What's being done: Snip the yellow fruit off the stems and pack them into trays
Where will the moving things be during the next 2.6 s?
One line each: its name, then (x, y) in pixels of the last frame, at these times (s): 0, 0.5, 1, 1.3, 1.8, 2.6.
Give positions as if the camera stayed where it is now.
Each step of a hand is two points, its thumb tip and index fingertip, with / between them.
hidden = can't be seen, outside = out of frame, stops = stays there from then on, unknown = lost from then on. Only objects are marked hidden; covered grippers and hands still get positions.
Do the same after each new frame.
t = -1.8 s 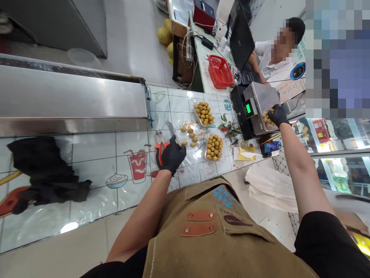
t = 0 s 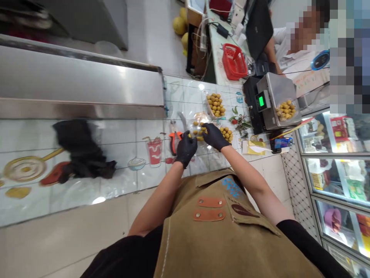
right hand: (203, 133)/(200, 128) (287, 106)/(289, 102) (296, 96)/(297, 98) (290, 104)/(294, 108) (282, 115)/(288, 116) (239, 127)/(238, 133)

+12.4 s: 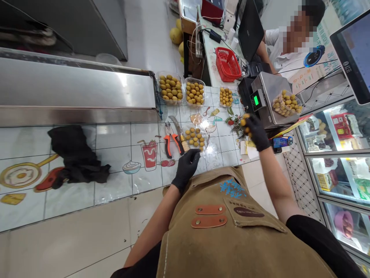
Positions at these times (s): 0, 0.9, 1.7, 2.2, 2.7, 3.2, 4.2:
left hand: (198, 154)/(200, 153) (190, 155)/(192, 153) (192, 151)/(193, 148) (190, 150)/(191, 147) (192, 151)/(194, 148) (187, 152)/(189, 148) (189, 153)/(191, 150)
right hand: (245, 115)/(245, 118) (238, 111)/(238, 108) (284, 98)/(282, 103) (280, 96)/(283, 105) (280, 98)/(283, 106) (310, 79)/(297, 89) (203, 135)/(204, 135)

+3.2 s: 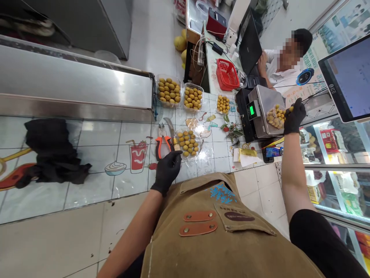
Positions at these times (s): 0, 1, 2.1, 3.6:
clear tray of yellow fruit: (276, 117) (276, 117) (276, 117) (237, 121)
left hand: (179, 157)/(181, 153) (180, 158)/(183, 155) (188, 162)/(184, 172) (191, 160)/(191, 169)
right hand: (301, 96)/(289, 104) (197, 141)/(198, 141) (257, 118)/(253, 121) (232, 121)/(236, 110)

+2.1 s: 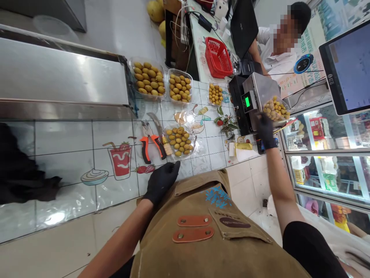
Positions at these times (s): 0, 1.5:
clear tray of yellow fruit: (276, 110) (234, 117)
left hand: (180, 163)/(177, 172) (184, 160)/(185, 169)
right hand: (254, 113)/(250, 116) (227, 116)/(231, 103)

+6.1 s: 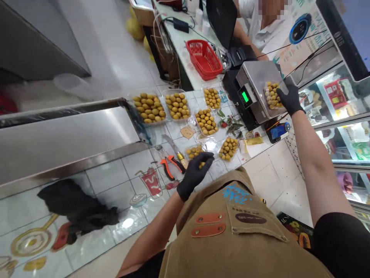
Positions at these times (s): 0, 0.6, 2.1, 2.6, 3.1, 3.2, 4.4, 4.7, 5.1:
clear tray of loose yellow fruit: (195, 154) (195, 154) (195, 154) (195, 154) (197, 158) stops
left hand: (213, 160)/(214, 159) (216, 168)/(217, 171) (200, 163)/(202, 165) (185, 163)/(185, 163) (203, 163)/(203, 157) (203, 163)/(203, 157) (202, 164)/(198, 158) (197, 164)/(194, 159) (201, 163)/(200, 159)

